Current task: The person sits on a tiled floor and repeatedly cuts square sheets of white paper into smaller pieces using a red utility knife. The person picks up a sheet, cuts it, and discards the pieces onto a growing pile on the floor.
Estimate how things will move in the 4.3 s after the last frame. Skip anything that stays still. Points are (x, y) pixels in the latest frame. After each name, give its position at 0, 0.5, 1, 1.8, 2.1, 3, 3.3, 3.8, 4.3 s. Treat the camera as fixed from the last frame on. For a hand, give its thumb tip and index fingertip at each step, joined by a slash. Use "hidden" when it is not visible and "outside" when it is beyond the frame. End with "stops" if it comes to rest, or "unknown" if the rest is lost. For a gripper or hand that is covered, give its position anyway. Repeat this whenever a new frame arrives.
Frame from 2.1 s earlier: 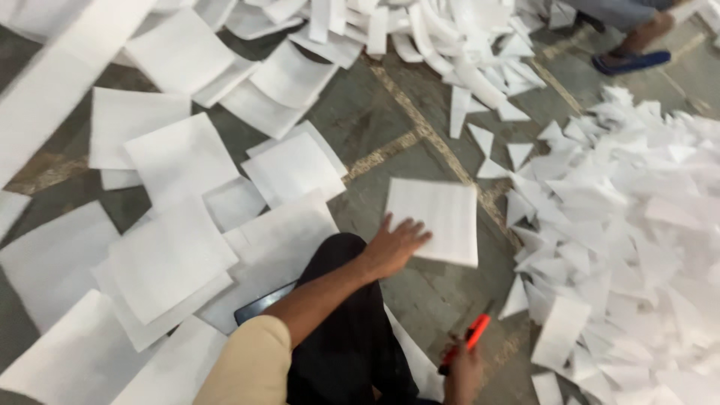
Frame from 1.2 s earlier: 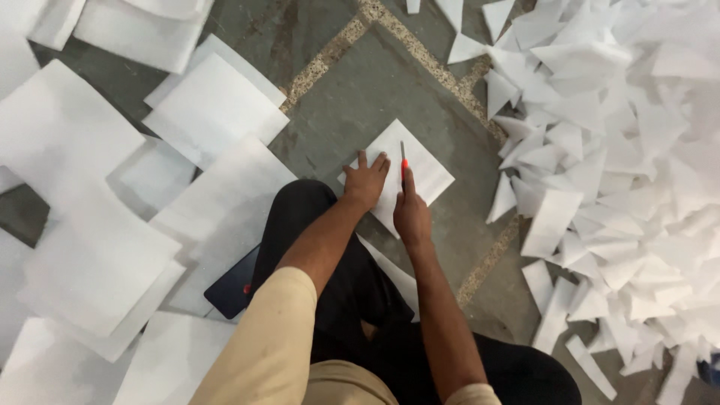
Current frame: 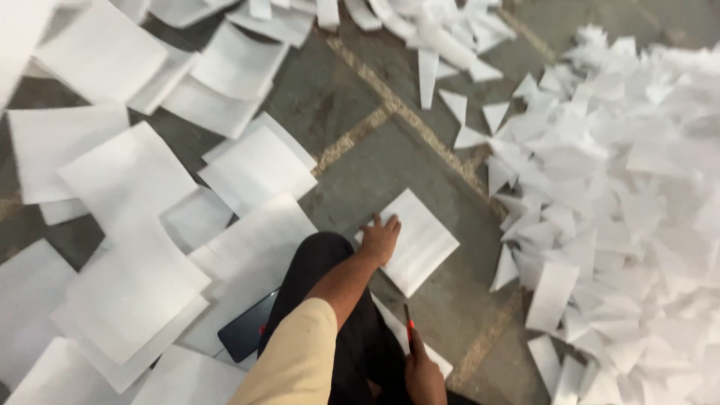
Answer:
red utility knife: (411, 328) (533, 357) (483, 293) (419, 211) (419, 216) (416, 244) (418, 221) (422, 323) hidden
left hand: (386, 257)/(397, 220) (390, 256)/(393, 249) (390, 264)/(401, 235) (390, 269)/(400, 223) (393, 268)/(401, 222) (395, 267)/(399, 225) (393, 260)/(401, 227) (401, 268)/(406, 226) (390, 255)/(390, 247)
right hand: (411, 354)/(415, 326) (544, 353)/(530, 340) outside (415, 231)/(422, 208) (417, 234)/(419, 216) (411, 268)/(421, 244) (415, 244)/(420, 224) (419, 335)/(428, 309) (507, 336)/(520, 321)

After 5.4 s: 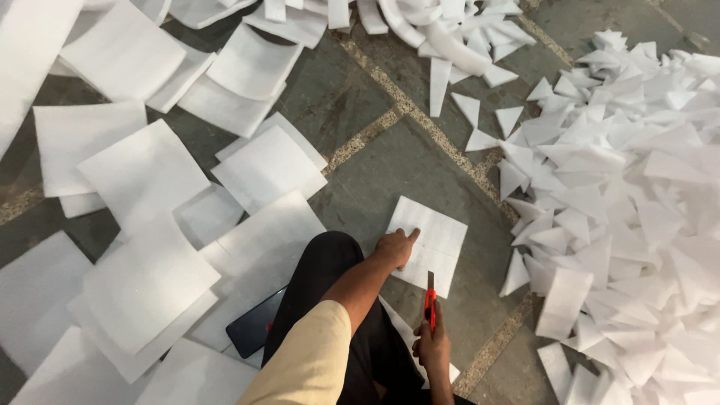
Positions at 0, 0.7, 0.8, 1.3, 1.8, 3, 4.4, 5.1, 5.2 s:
red utility knife: (431, 306) (427, 240) (429, 232) (425, 247) (468, 309) (451, 298) (472, 325) (546, 372) (537, 364)
white square sheet: (424, 245) (419, 244) (420, 245) (420, 244) (433, 266) (422, 296) (438, 362) hidden hidden
left hand: (398, 269)/(416, 228) (399, 264)/(413, 227) (398, 266)/(412, 228) (404, 265)/(414, 225) (407, 270)/(423, 251) (425, 281)/(425, 264) (439, 382)/(447, 314) outside (617, 292)/(632, 233)
right hand: (426, 324)/(438, 302) (422, 265)/(432, 242) (423, 255)/(434, 232) (424, 268)/(428, 245) (456, 321)/(465, 313) (428, 303)/(426, 297) (464, 330)/(460, 330) (535, 351)/(531, 353) (528, 345)/(526, 343)

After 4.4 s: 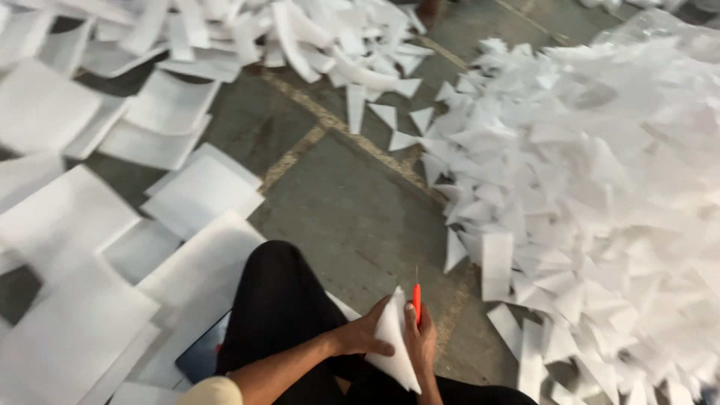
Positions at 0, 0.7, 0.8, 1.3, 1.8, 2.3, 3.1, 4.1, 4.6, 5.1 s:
red utility knife: (417, 301) (488, 322) (479, 317) (445, 305) (427, 295) (432, 295) (469, 306) (359, 258) (343, 212) (353, 263)
white square sheet: (202, 199) (202, 199) (202, 199) (187, 211) (195, 209) (354, 243) (414, 334) (341, 241) stops
left hand: (391, 352)/(391, 296) (559, 204)/(540, 151) (481, 220)/(469, 171) (175, 225)/(129, 219) (191, 218)/(152, 216) (347, 273)/(368, 263) (387, 283)/(387, 280) (331, 270)/(333, 228) (334, 254)/(335, 229) (338, 252)/(337, 226)
right hand: (410, 306)/(410, 310) (475, 307)/(473, 310) (467, 303)/(466, 303) (427, 300)/(430, 297) (408, 302)/(420, 292) (424, 296)/(419, 289) (462, 312)/(447, 310) (361, 281)/(365, 253) (345, 230)/(346, 211) (358, 278)/(355, 259)

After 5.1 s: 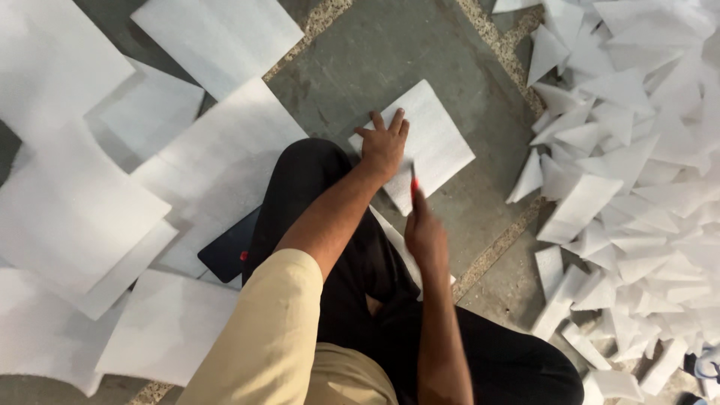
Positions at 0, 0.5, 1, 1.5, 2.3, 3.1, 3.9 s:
red utility knife: (415, 188) (417, 226) (431, 116) (423, 168) (428, 149) (404, 250) (432, 140)
left hand: (394, 156)/(404, 120) (394, 162)/(397, 153) (392, 165)/(404, 128) (393, 168)/(408, 127) (392, 180)/(402, 128) (395, 170)/(399, 130) (389, 166)/(410, 130)
right hand: (415, 210)/(419, 183) (413, 255)/(425, 227) (424, 144)/(435, 117) (421, 188)/(425, 163) (423, 174)/(435, 147) (403, 273)/(410, 244) (424, 167)/(438, 140)

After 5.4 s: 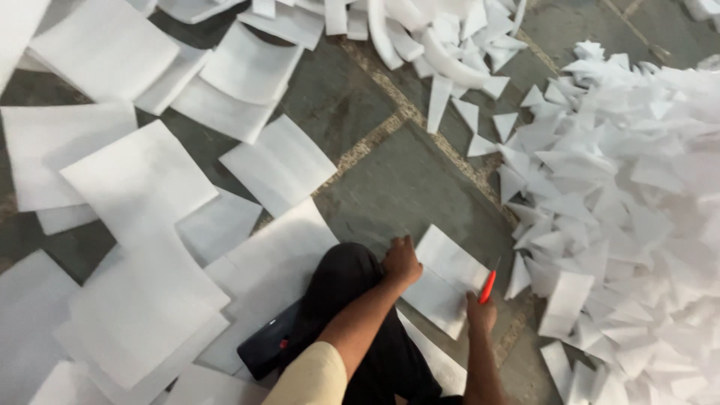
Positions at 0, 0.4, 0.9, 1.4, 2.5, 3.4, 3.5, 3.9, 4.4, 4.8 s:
red utility knife: (487, 288) (483, 284) (451, 286) (497, 321) (475, 316) (597, 364) (594, 370) (565, 340) (522, 312) (508, 305)
white square sheet: (441, 280) (440, 280) (424, 268) (468, 313) (423, 317) (460, 361) (597, 284) hidden hidden hidden
white square sheet: (278, 165) (278, 165) (278, 165) (278, 165) (278, 165) (278, 165) (278, 165) (278, 165) (264, 156) (345, 126)
left hand: (416, 264)/(407, 240) (419, 263)/(406, 245) (437, 273)/(431, 248) (474, 293)/(475, 271) (421, 318)/(407, 288) (488, 358)/(525, 328) (567, 319)/(614, 307) (413, 206)/(419, 176) (271, 182)/(218, 157) (329, 153)/(320, 138)
right hand: (467, 288)/(476, 293) (462, 279)/(463, 284) (443, 283)/(439, 280) (473, 328)/(471, 320) (452, 334)/(470, 318) (604, 358)/(580, 342) (614, 366)/(587, 345) (568, 332)/(550, 323) (512, 303)/(510, 301) (489, 311)/(498, 304)

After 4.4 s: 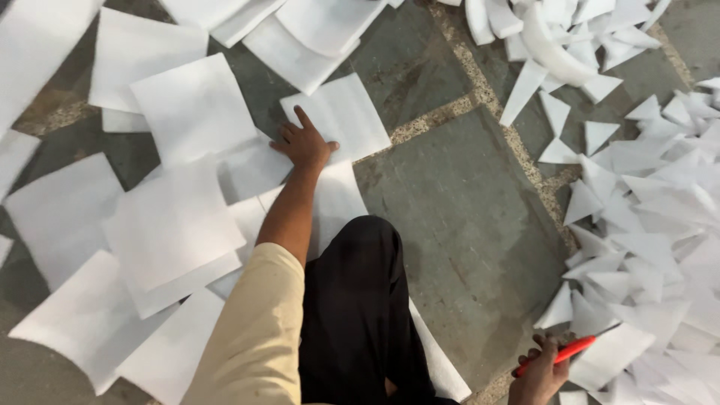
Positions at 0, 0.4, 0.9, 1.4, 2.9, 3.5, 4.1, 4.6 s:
red utility knife: (562, 353) (549, 340) (520, 324) (468, 247) (466, 298) (482, 214) (445, 345) (481, 247)
white square sheet: (336, 120) (422, 105) (463, 254) (456, 246) (468, 246) stops
left hand: (336, 147)/(295, 111) (398, 130)/(394, 112) (440, 264)/(450, 234) (433, 262)/(454, 219) (442, 258)/(455, 231) (445, 250)/(459, 227) (442, 271)/(459, 232) (447, 268)/(458, 230)
right hand: (554, 340)/(552, 337) (524, 339)/(537, 335) (505, 337)/(523, 323) (459, 274)/(475, 251) (459, 323)/(474, 300) (476, 232)/(486, 213) (441, 369)/(453, 338) (472, 267)/(486, 246)

